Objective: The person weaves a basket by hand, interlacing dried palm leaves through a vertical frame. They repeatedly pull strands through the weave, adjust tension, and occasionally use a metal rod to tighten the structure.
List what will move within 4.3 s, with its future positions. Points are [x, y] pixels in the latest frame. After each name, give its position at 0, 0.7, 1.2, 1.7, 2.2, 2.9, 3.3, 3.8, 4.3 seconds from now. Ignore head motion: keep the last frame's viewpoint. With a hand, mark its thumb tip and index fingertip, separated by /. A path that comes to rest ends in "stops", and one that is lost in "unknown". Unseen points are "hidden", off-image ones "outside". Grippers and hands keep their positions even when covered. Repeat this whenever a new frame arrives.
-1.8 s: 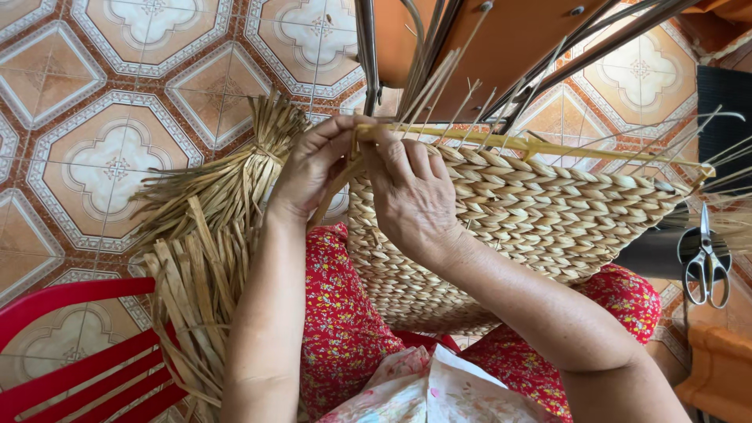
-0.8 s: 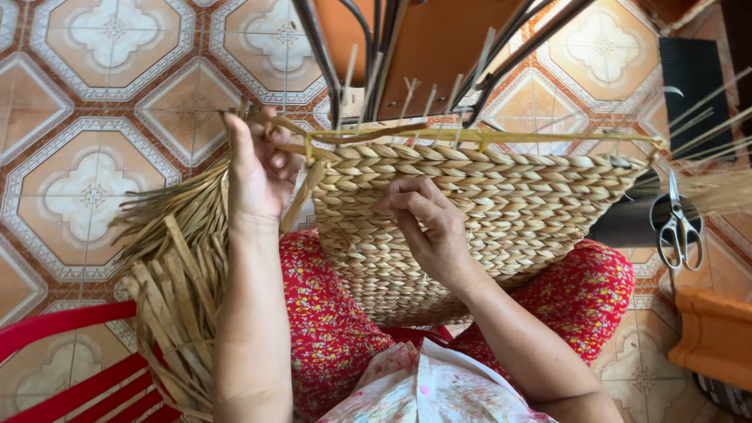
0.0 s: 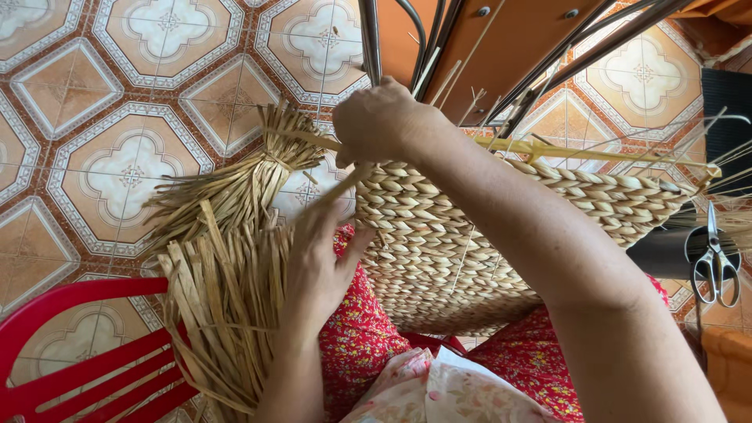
woven basket with yellow frame: [488, 241] [487, 237] [491, 237] [490, 230] [489, 231] [483, 242] [489, 256] stops
dried palm leaf strand: [303, 137] [188, 68] [314, 153] [304, 151] [301, 151] [305, 142] [327, 160] [306, 175] [317, 175]
dried palm leaf strand: [338, 190] [302, 66] [389, 143] [402, 144] [393, 143] hidden hidden hidden [482, 173]
left hand: [362, 233]/[341, 212] [356, 127]/[358, 116] [364, 124]/[391, 119] [372, 144]/[386, 128] [362, 133]/[379, 122] [369, 127]/[398, 141] [396, 144]/[415, 153] [383, 149]/[406, 155] [389, 157]/[418, 159]
right hand: [337, 160]/[356, 143] [332, 137]/[341, 124] [416, 117]/[392, 129] [423, 132]/[391, 121] [409, 140]/[409, 134] [366, 146]/[377, 129] [375, 149]/[392, 142] [369, 190]/[397, 169] [378, 170]/[421, 155]

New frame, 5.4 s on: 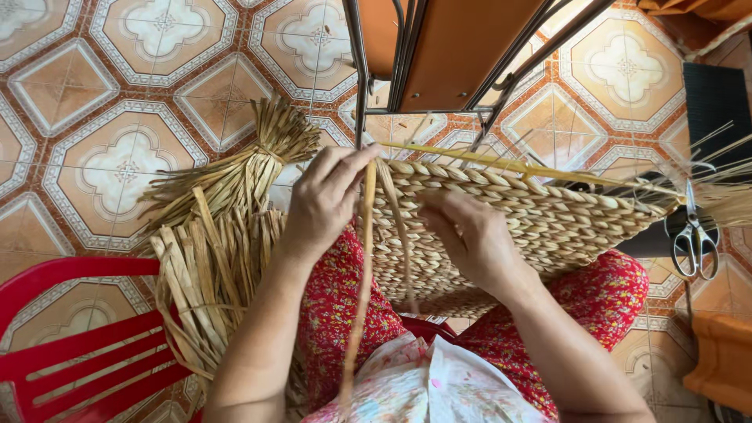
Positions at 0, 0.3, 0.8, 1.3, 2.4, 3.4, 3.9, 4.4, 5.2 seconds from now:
woven basket with yellow frame: [488, 229] [486, 233] [491, 236] [486, 231] [484, 236] [478, 233] [477, 235] stops
dried palm leaf strand: [364, 270] [404, 244] [496, 200] [469, 211] [524, 202] [551, 207] [529, 215] [456, 224] [467, 207]
dried palm leaf strand: [398, 229] [429, 262] [407, 245] [400, 220] [415, 188] [481, 213] [361, 207] [514, 178] [489, 187]
left hand: [370, 171]/[377, 153] [374, 166]/[372, 161] [388, 172]/[394, 158] [383, 170]/[390, 163] [402, 162]/[397, 161] [402, 170]/[399, 163] [400, 171]/[398, 163] [418, 181]/[429, 169] [423, 193]/[422, 171]
right hand: [427, 217]/[416, 200] [393, 175]/[395, 165] [453, 183]/[447, 164] [421, 243]/[404, 232] [440, 195]/[447, 163] [456, 222]/[454, 207] [422, 181]/[423, 166] [487, 200]/[499, 180] [505, 218]/[502, 198]

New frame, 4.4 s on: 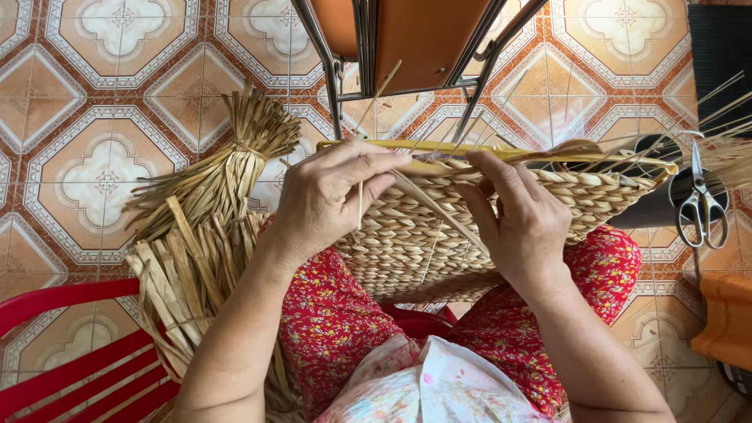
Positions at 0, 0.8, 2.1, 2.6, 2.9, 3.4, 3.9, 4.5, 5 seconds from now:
dried palm leaf strand: [441, 211] [450, 192] [417, 189] [426, 194] [455, 171] [463, 196] [470, 220] stops
dried palm leaf strand: [493, 162] [468, 174] [446, 171] [499, 183] [432, 145] [463, 162] [462, 164] hidden hidden
left hand: [388, 176]/[398, 161] [398, 187]/[392, 164] [400, 161]/[406, 157] [408, 165]/[402, 153] [415, 160]/[407, 154] [415, 158]/[408, 156] [425, 154]/[431, 145] [236, 253]/[229, 257] [231, 270]/[224, 273]
right hand: [468, 186]/[478, 164] [486, 208]/[480, 187] [461, 184]/[483, 172] [454, 212]/[458, 197] [465, 203]/[459, 190] [433, 192]/[430, 179] [480, 170]/[504, 169] [547, 203]/[548, 202] [532, 207]/[532, 203]

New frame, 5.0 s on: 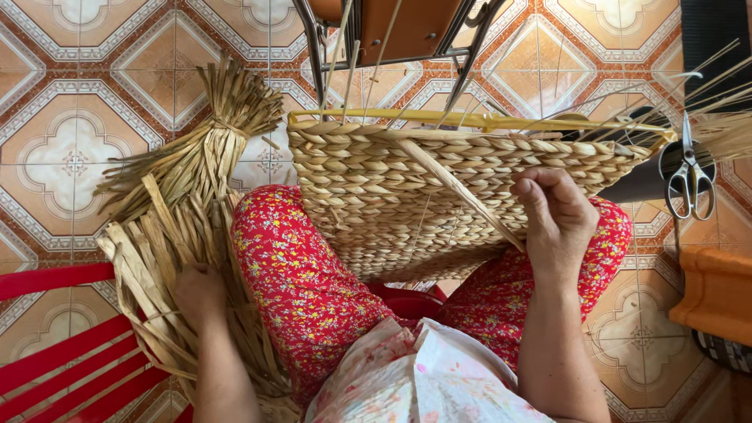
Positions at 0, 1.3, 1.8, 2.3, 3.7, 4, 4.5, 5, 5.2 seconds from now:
dried palm leaf strand: [461, 194] [461, 194] [461, 194] [431, 166] hidden [488, 153] [471, 158] [503, 154] [499, 159]
long dried palm leaf strand: hidden [484, 212] [523, 204] [573, 193] [599, 226] [581, 274] [499, 265] [444, 186] [643, 229]
left hand: [208, 254]/[201, 257] [239, 263]/[246, 240] [336, 201]/[335, 186] [402, 144]/[408, 132] [426, 140]/[429, 132] [412, 131]/[409, 128] [430, 148]/[438, 138] [442, 143]/[436, 128] [450, 151]/[445, 137]
right hand: [524, 181]/[524, 177] [698, 190]/[714, 195] [711, 219]/[742, 208] [449, 160]/[458, 140] [476, 164]/[482, 154] [443, 142]/[443, 121] [484, 151]/[509, 142] [456, 202]/[470, 191] [504, 173]/[511, 155]

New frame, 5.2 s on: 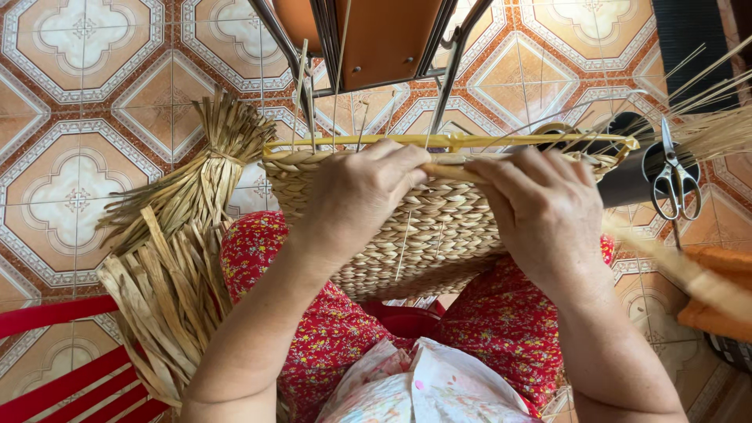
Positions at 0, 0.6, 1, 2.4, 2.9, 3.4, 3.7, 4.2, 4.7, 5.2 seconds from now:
woven basket with yellow frame: [423, 217] [421, 215] [419, 216] [419, 196] stops
dried palm leaf strand: [473, 173] [466, 186] [460, 195] [455, 223] hidden hidden hidden hidden hidden hidden
long dried palm leaf strand: [623, 233] [578, 225] [587, 130] [502, 123] stops
left hand: [424, 168]/[418, 155] [408, 149]/[406, 141] [423, 147]/[419, 148] [394, 218]/[394, 200] outside unknown
right hand: [475, 187]/[480, 170] [467, 145]/[462, 137] [497, 187]/[524, 135] [474, 286]/[472, 276] [445, 300]/[439, 289] [440, 293]/[428, 273] [444, 297]/[431, 275] [430, 298]/[416, 279] [425, 297]/[414, 278] [422, 296]/[410, 277]

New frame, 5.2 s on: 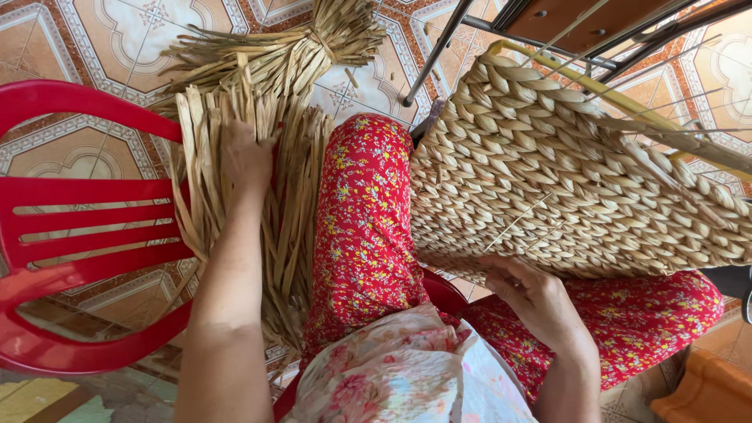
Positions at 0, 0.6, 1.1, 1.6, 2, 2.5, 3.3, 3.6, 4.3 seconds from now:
woven basket with yellow frame: [558, 179] [558, 179] [558, 179] [553, 205] [550, 205] [548, 206] [544, 204] [550, 207] [538, 203]
long dried palm leaf strand: [687, 143] [687, 143] [687, 143] [687, 143] [687, 143] [619, 197] [572, 241] [555, 256] [593, 163]
thin dried palm leaf strand: hidden hidden hidden hidden outside [711, 332] [696, 320] [690, 364] hidden
left hand: [271, 117]/[247, 107] [246, 101]/[245, 105] [369, 14]/[361, 14] [585, 143]/[605, 116] [595, 130]/[620, 108] [589, 126]/[594, 114] [567, 142]/[610, 136] [600, 145]/[610, 134] [611, 164]/[644, 144]
right hand: [491, 282]/[486, 258] [490, 282]/[483, 259] [553, 265]/[559, 232] outside [652, 256]/[655, 232] [618, 175]/[638, 142] [620, 132]/[642, 129] [636, 162]/[642, 156] [638, 191]/[682, 171]

